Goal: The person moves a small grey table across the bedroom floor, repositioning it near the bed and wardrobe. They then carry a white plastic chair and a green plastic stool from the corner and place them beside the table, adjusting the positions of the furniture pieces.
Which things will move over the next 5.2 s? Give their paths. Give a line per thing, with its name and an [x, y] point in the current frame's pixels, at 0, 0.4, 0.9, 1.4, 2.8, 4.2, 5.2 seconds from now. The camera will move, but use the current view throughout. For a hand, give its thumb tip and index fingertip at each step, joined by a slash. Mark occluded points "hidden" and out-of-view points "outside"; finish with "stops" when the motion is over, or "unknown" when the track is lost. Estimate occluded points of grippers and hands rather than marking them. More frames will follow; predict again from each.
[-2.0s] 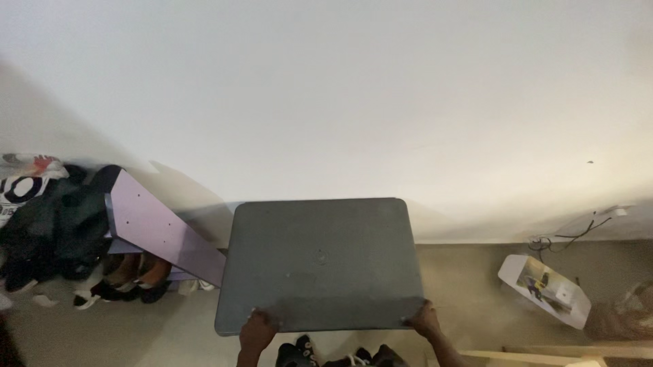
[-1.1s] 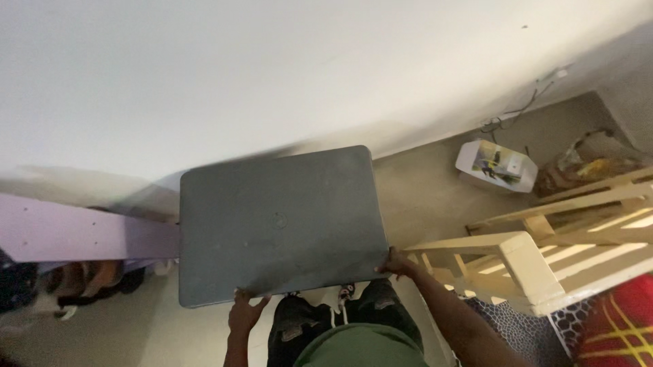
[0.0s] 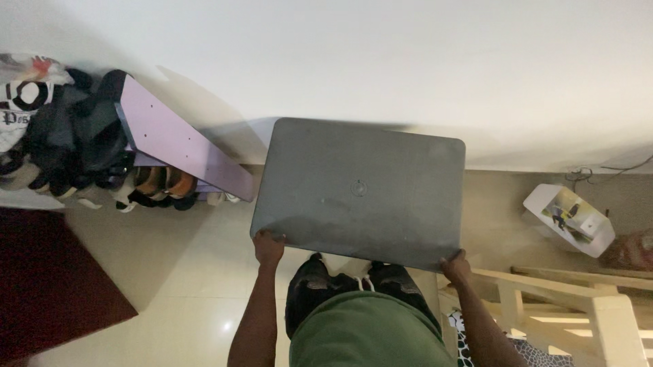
small grey plastic table: [360, 188] [357, 187] [355, 187] [350, 186] [304, 198] [307, 209] [344, 203]
left hand: [287, 233]/[272, 227] [283, 234]/[263, 224] [280, 231]/[278, 231] [284, 233]/[284, 234] [374, 257]/[332, 256] [392, 266]/[363, 281] [425, 241]/[409, 274]
right hand: [438, 256]/[463, 245] [436, 254]/[461, 244] [434, 256]/[458, 247] [432, 256]/[443, 238] [405, 197]/[397, 181] [390, 175]/[369, 154] [432, 154]/[408, 136]

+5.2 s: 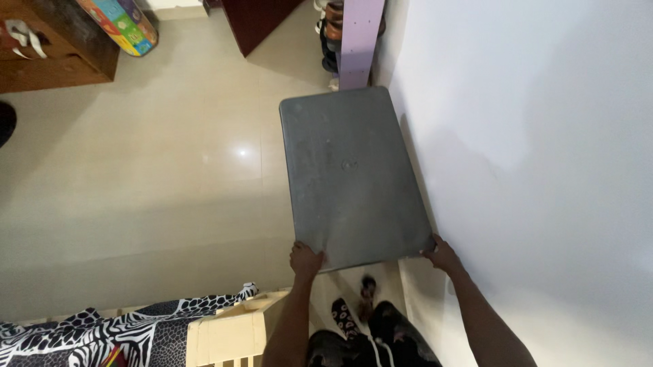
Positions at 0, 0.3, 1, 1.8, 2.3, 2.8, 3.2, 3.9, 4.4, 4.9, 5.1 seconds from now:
left hand: [325, 252]/[293, 239] [325, 257]/[298, 238] [350, 265]/[311, 235] [347, 267]/[311, 238] [347, 268]/[311, 238] [346, 267]/[311, 236] [347, 265]/[311, 234] [345, 251]/[309, 226] [321, 234]/[313, 227] [316, 238]/[310, 228] [341, 247]/[313, 226]
right hand: [415, 247]/[430, 225] [414, 256]/[430, 234] [391, 249]/[411, 221] [390, 251]/[413, 223] [391, 252]/[413, 224] [390, 251]/[413, 224] [389, 250]/[412, 223] [390, 256]/[411, 234] [392, 252]/[414, 232] [390, 259]/[412, 235] [391, 258]/[413, 234]

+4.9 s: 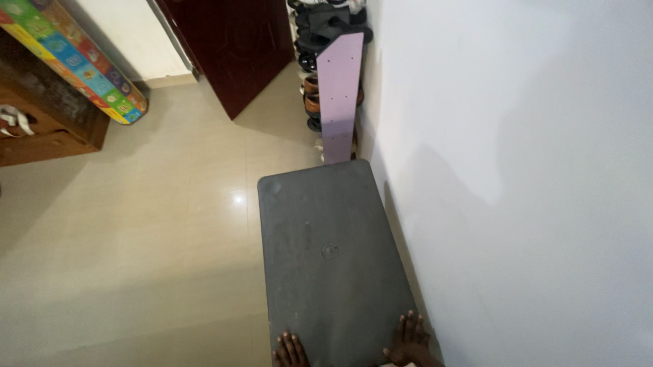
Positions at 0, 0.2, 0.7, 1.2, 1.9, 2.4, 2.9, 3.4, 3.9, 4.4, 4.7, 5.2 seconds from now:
small grey plastic table: [330, 251] [330, 250] [329, 250] [329, 250] [329, 250] [316, 213] [266, 206] [165, 226] [88, 236] [14, 241] outside outside
left hand: [297, 335]/[290, 323] [326, 342]/[293, 321] outside/[291, 332] [319, 345]/[288, 325] [286, 318]/[272, 342] [267, 280]/[256, 300] [238, 289]/[233, 311] [159, 314]/[160, 339] [94, 325]/[103, 347] [36, 312]/[53, 338] [26, 302]/[48, 328] [37, 285]/[56, 307]
right hand: [382, 349]/[404, 316] [382, 348]/[405, 315] [377, 344]/[401, 312] [386, 325]/[419, 308] [385, 323]/[417, 322] [380, 265]/[391, 289] [341, 241]/[356, 255] [252, 227]/[273, 231] [177, 224]/[203, 224] [100, 211]/[130, 206] [71, 203]/[102, 199] [66, 203]/[84, 188]

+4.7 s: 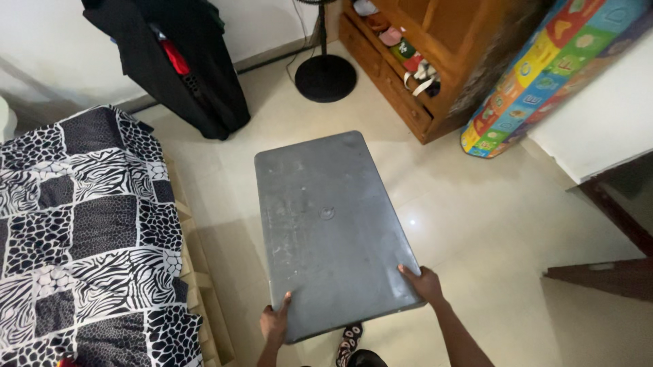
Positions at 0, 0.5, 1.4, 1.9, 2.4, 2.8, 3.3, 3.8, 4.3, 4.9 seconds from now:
small grey plastic table: [328, 213] [326, 202] [338, 207] [345, 199] [348, 196] [351, 197] [356, 196] [361, 197] stops
left hand: [293, 290]/[276, 307] [308, 275]/[293, 285] [288, 220]/[288, 227] [288, 241]/[287, 237] [271, 251]/[268, 244] [247, 232]/[244, 234] [296, 198]/[288, 186] [310, 222]/[321, 194] stops
right hand: [398, 266]/[412, 276] [392, 240]/[412, 237] [329, 298]/[380, 303] [347, 302]/[369, 306] [354, 302]/[367, 307] [335, 310]/[370, 295] [325, 300]/[367, 297] [331, 292]/[364, 298] [364, 298]/[377, 308] [361, 291]/[377, 316]

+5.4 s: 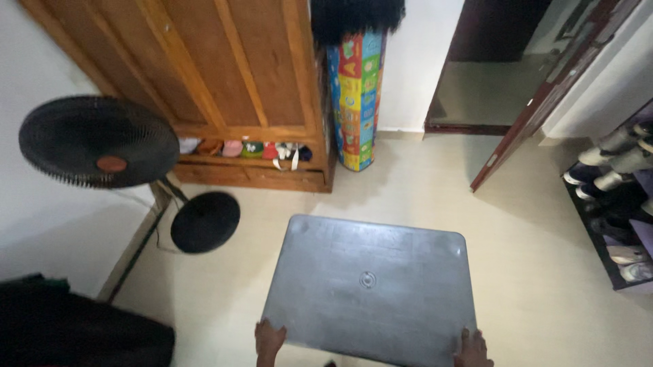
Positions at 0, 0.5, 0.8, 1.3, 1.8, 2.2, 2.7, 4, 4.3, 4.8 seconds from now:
left hand: [288, 324]/[265, 314] [287, 314]/[256, 319] [284, 315]/[255, 326] [291, 334]/[264, 345] [292, 348]/[265, 353] [324, 325]/[290, 308] [338, 346]/[317, 313] [318, 352]/[292, 325] [318, 349]/[291, 322] [330, 348]/[294, 329]
right hand: [450, 348]/[467, 319] [455, 335]/[475, 318] [461, 339]/[480, 324] [465, 348]/[481, 332] [464, 364]/[478, 363] [446, 358]/[462, 366] [446, 361]/[475, 352] [450, 363]/[477, 334] stops

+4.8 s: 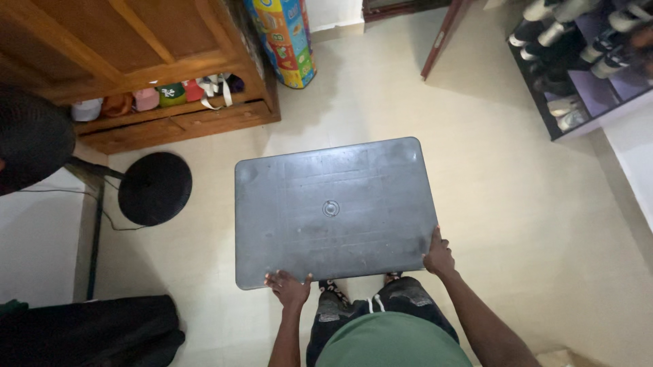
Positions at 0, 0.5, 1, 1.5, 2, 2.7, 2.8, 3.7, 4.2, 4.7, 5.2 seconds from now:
small grey plastic table: [331, 208] [336, 209] [344, 209] [346, 209] [349, 221] [354, 224] [357, 224] [448, 222] [471, 213] [495, 206] [506, 199]
left hand: [313, 273]/[275, 267] [272, 259]/[237, 254] [283, 262]/[248, 259] [287, 265]/[252, 253] [267, 272]/[255, 241] [282, 207]/[270, 179] [286, 208]/[272, 179] [364, 215]/[352, 188] [382, 199]/[366, 192] [406, 202]/[388, 198] [418, 194]/[393, 188]
right hand: [421, 254]/[440, 223] [384, 256]/[401, 230] [338, 289]/[356, 259] [300, 298]/[327, 270] [294, 290]/[335, 291] [292, 289]/[321, 306] [297, 288]/[325, 305] [396, 294]/[430, 310] [421, 290]/[455, 303] [458, 288]/[493, 298] [477, 288]/[518, 294]

